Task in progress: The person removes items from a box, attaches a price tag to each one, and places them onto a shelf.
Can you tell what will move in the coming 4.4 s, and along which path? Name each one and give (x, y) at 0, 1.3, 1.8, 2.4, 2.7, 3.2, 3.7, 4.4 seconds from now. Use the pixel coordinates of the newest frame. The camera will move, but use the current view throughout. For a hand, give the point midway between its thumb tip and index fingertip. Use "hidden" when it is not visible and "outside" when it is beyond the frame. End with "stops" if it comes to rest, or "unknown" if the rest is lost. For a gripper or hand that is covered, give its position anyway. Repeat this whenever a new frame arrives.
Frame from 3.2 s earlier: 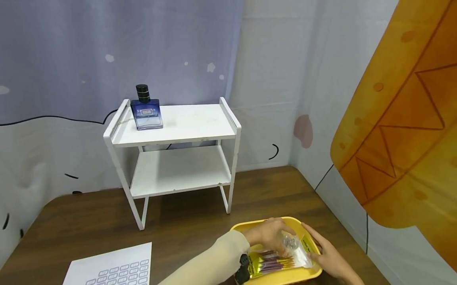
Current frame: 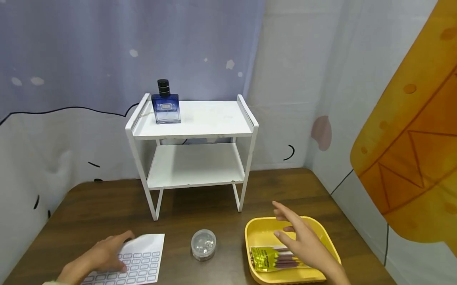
white sheet of price labels: (125, 260) (189, 257) (209, 244) (220, 235) (223, 236) (225, 234) (224, 238) (227, 240)
small blue-bordered price label: hidden (181, 256) (191, 248) (204, 236) (207, 237) (208, 236) (211, 243) (217, 243)
left hand: (132, 251) (197, 236) (182, 209) (197, 230) (199, 231) (200, 230) (203, 232) (207, 238)
right hand: (269, 215) (215, 238) (235, 228) (247, 223) (247, 225) (246, 225) (249, 224) (249, 227)

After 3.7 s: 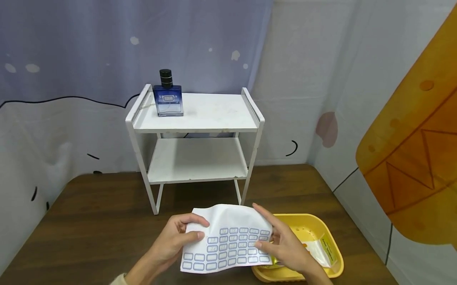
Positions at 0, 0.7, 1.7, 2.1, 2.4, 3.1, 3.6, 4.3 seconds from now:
small blue-bordered price label: (213, 240) (219, 240) (217, 241) (216, 241) (214, 240) (213, 242) (212, 240) (194, 238)
left hand: (205, 229) (210, 236) (210, 240) (210, 238) (210, 240) (209, 241) (205, 238) (190, 235)

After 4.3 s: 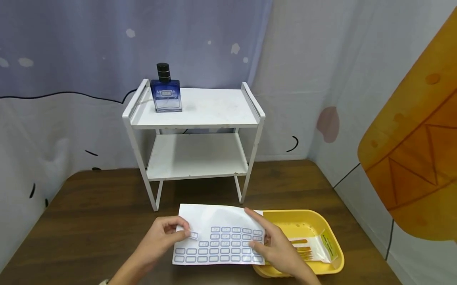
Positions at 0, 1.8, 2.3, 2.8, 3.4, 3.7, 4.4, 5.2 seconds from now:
white sheet of price labels: (220, 235) hidden (134, 259) stops
small blue-bordered price label: (193, 235) hidden hidden (109, 251) (154, 247) (180, 252) (199, 241) (207, 242)
right hand: (245, 224) (199, 241) (209, 233) (201, 235) (200, 236) (198, 234) (210, 226) (211, 230)

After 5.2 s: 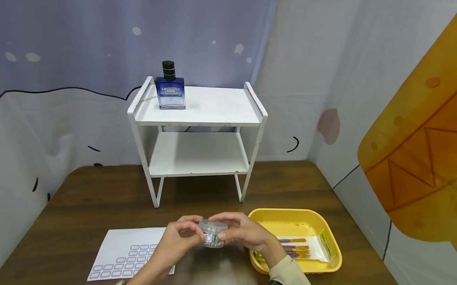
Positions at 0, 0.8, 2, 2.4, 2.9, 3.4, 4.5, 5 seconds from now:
small blue-bordered price label: (208, 237) (207, 238) hidden hidden (208, 247) hidden (206, 236) (211, 236)

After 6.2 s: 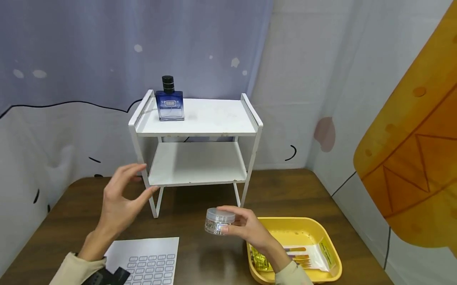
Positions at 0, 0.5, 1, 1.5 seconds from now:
small clear round jar: (219, 222) (219, 214) (222, 191) (220, 157)
small blue-bordered price label: (221, 228) (221, 221) (224, 197) (223, 166)
left hand: (153, 175) (134, 140) (138, 137) (138, 137)
right hand: (217, 217) (217, 209) (219, 187) (219, 155)

